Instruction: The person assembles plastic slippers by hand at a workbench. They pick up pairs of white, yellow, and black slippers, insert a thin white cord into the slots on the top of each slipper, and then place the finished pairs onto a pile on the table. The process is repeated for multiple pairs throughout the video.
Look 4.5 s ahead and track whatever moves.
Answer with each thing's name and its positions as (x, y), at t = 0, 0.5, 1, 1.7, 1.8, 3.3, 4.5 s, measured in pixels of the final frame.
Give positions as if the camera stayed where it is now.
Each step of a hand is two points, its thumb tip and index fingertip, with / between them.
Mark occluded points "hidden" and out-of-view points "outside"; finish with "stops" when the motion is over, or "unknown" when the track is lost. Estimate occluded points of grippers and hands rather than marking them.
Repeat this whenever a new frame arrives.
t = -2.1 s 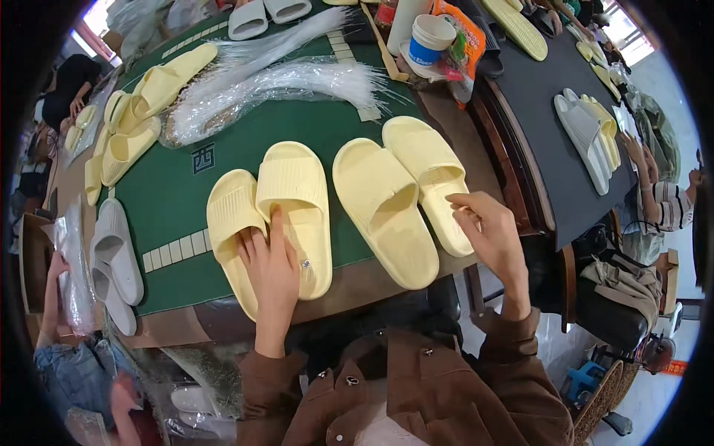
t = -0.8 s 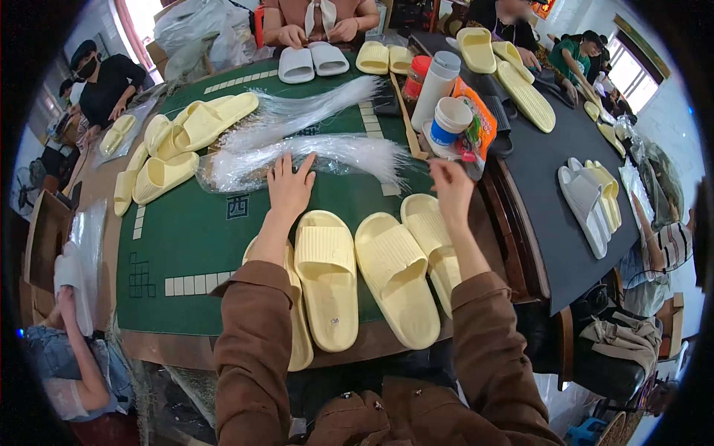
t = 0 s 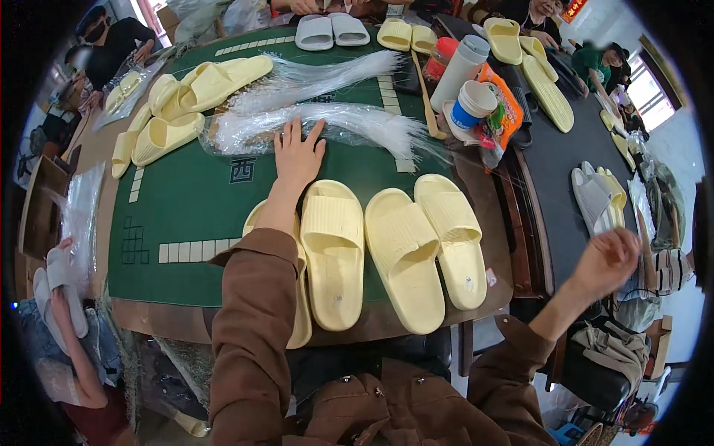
small bunch of thin white cords: (597, 232) (614, 308) (536, 308) hidden hidden hidden hidden
thin white cord: hidden hidden (458, 331) hidden hidden (275, 212) (277, 192)
left hand: (321, 141)/(322, 119) (327, 143)/(329, 125) (392, 358)/(407, 348) (316, 300)/(286, 262) (318, 297)/(286, 259) (325, 270)/(297, 252) (321, 258)/(296, 256)
right hand: (631, 245)/(632, 243) (646, 299)/(648, 282) (586, 303)/(584, 301) (332, 277)/(328, 255) (326, 275)/(323, 249) (280, 209)/(273, 210) (273, 193)/(274, 191)

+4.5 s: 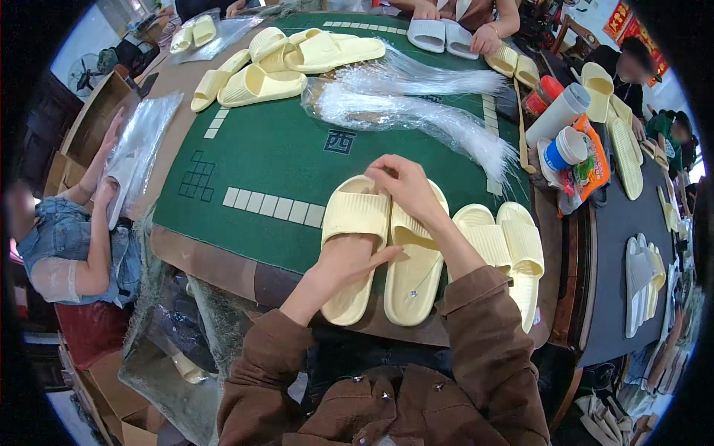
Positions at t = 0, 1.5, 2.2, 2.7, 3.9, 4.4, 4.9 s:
pair of yellow slippers: (385, 248) (389, 250) (390, 250) (405, 247) (350, 230) (174, 175) (189, 186)
pair of yellow slippers: (502, 259) (502, 259) (502, 259) (502, 259) (496, 273) (486, 272) (414, 277)
thin white cord: (374, 173) (397, 161) (385, 168) (385, 177) hidden hidden hidden
left hand: (398, 249)/(370, 240) (384, 166)/(382, 166) (375, 166)/(372, 165) (378, 169)/(377, 170) (339, 256)/(342, 223) (171, 188)/(171, 173) (392, 253)/(401, 229)
right hand: (370, 173)/(370, 171) (419, 155)/(411, 159) (399, 174)/(393, 170) (427, 153)/(419, 150) (511, 290)/(526, 275) (488, 274)/(499, 278) (423, 301)/(429, 276)

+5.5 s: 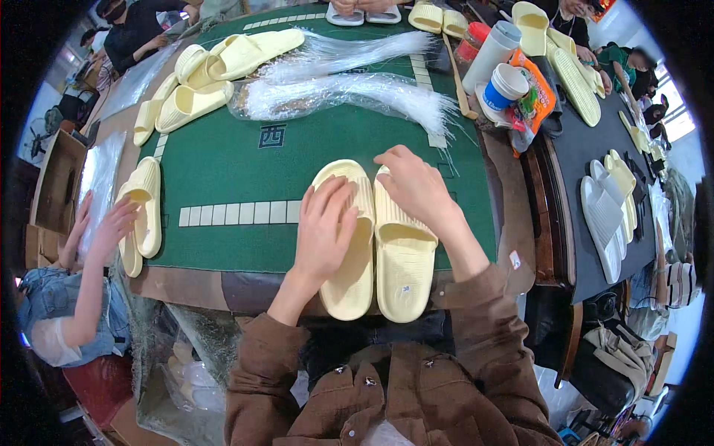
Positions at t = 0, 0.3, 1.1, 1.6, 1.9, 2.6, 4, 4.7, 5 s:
pair of yellow slippers: (374, 240) (375, 242) (385, 241) (381, 242) (386, 243) (388, 239) (162, 218) (141, 212) (141, 212)
pair of grey-white slippers: (604, 217) (604, 217) (604, 217) (604, 217) (604, 217) (585, 228) (384, 247) (363, 214) (367, 217)
thin white cord: (374, 165) (358, 166) (354, 158) (361, 163) (357, 162) hidden hidden hidden hidden
left hand: (353, 211)/(350, 187) (348, 196)/(345, 173) (342, 160)/(344, 151) (342, 163)/(341, 162) (338, 160)/(339, 161) (361, 214)/(364, 182) (165, 225)/(161, 207) (275, 199)/(269, 171) (360, 205)/(352, 165)
right hand: (381, 174)/(377, 164) (373, 165)/(370, 165) (363, 168)/(366, 166) (439, 177)/(438, 171) (616, 252)/(619, 245) (598, 219)/(601, 223) (392, 244)/(402, 238) (402, 222)/(391, 199) (471, 190)/(451, 173)

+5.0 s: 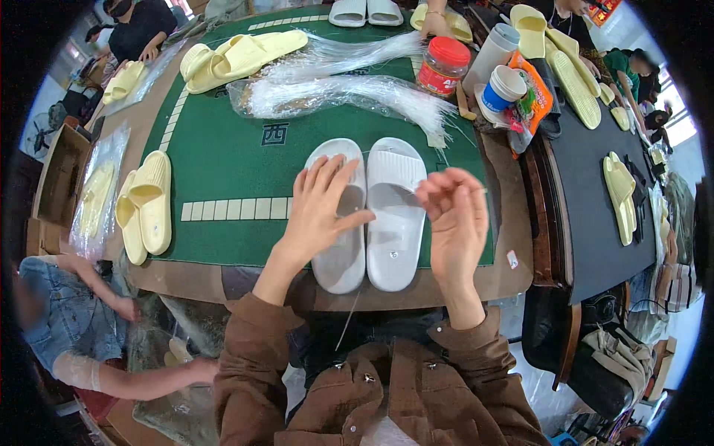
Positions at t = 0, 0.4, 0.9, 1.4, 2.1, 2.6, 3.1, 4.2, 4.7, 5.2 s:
pair of grey-white slippers: (366, 214) (366, 212) (366, 212) (366, 212) (366, 212) (366, 213) (366, 215) (375, 228) stops
small bunch of thin white cords: (452, 190) (445, 227) (498, 224) hidden hidden hidden hidden hidden hidden hidden
thin white cord: (355, 307) (406, 238) (311, 252) (370, 223) (369, 208) (367, 202) (382, 141) (370, 145) (370, 138) (374, 141)
left hand: (359, 202)/(353, 163) (380, 261)/(391, 233) (313, 273)/(324, 259) (348, 255)/(344, 228) (380, 222)/(360, 205) (383, 215)/(361, 217) (385, 210)/(363, 213) (358, 162)/(358, 151) (363, 142)/(363, 144) (367, 145)/(369, 147)
right hand: (468, 187)/(448, 171) (477, 222)/(455, 196) (499, 228)/(498, 211) (401, 227)/(398, 213) (376, 196)/(377, 191) (407, 212)/(402, 194) (392, 137)/(391, 138) (382, 126)/(377, 132) (383, 139)/(373, 129) (379, 138)/(369, 132)

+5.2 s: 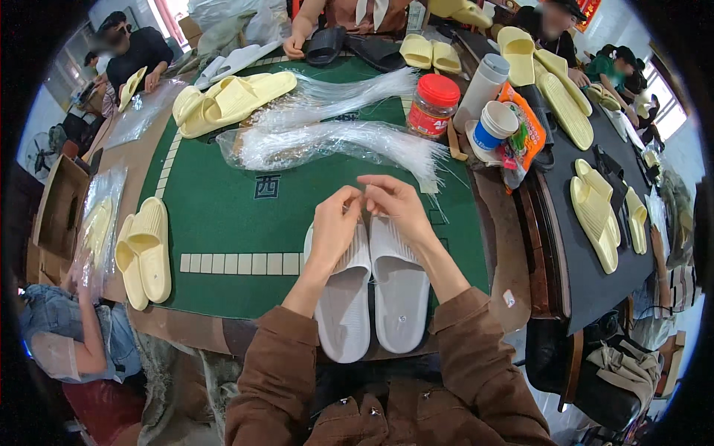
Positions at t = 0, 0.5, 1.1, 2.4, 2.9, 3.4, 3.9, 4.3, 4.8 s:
pair of grey-white slippers: (370, 281) (368, 280) (376, 282) (393, 280) (368, 273) (212, 251) (145, 249) stops
pair of yellow slippers: (596, 214) (596, 214) (596, 214) (600, 216) (590, 215) (519, 291) (373, 279) stops
left hand: (357, 197)/(359, 199) (351, 201)/(354, 201) (347, 198)/(351, 200) (375, 254)/(379, 248) (389, 310)/(381, 275) (213, 272)/(213, 245) (171, 253)/(163, 233) (361, 282)/(360, 253) (377, 355)/(388, 345)
right hand: (369, 189)/(358, 182) (372, 181)/(367, 178) (357, 190)/(351, 190) (619, 242)/(625, 235) (608, 218)/(606, 201) (522, 295)/(533, 265) (374, 282)/(390, 265) (422, 325)/(411, 298) (558, 316)/(550, 313)

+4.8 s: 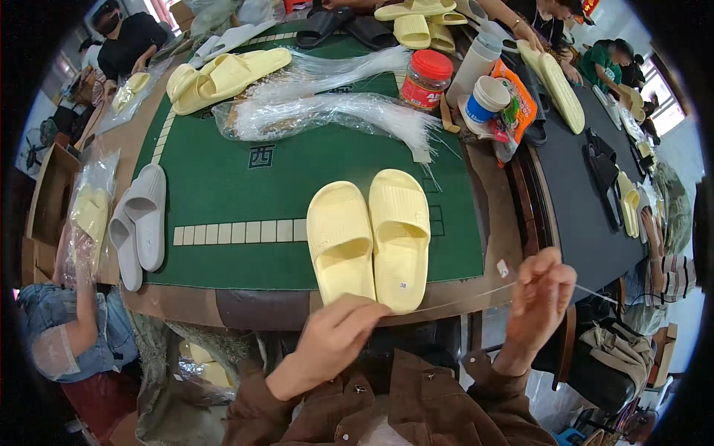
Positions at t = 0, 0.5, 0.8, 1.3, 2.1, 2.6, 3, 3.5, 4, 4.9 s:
pair of yellow slippers: (369, 242) (369, 242) (368, 242) (370, 240) (368, 248) (367, 248) (372, 251) (378, 250) (380, 252) (382, 255)
thin white cord: (457, 301) (387, 292) (373, 247) (357, 184) (352, 178) (350, 167) (358, 165) (357, 165) (351, 162) (358, 160)
left hand: (372, 319)/(384, 308) (366, 296)/(361, 284) (384, 276)/(356, 239) (386, 256)/(363, 249) (388, 245)/(364, 253) (384, 254)/(362, 249) (346, 236)/(346, 217) (352, 176)/(353, 173) (345, 167)/(347, 166) (356, 167)/(357, 167)
right hand: (554, 277)/(546, 273) (415, 281)/(412, 277) (392, 247)/(394, 228) (386, 242)/(388, 234) (356, 160)/(360, 163) (347, 161)/(348, 161) (362, 158)/(358, 162) (365, 159)/(354, 148) (356, 161)/(349, 154) (366, 160)/(364, 157)

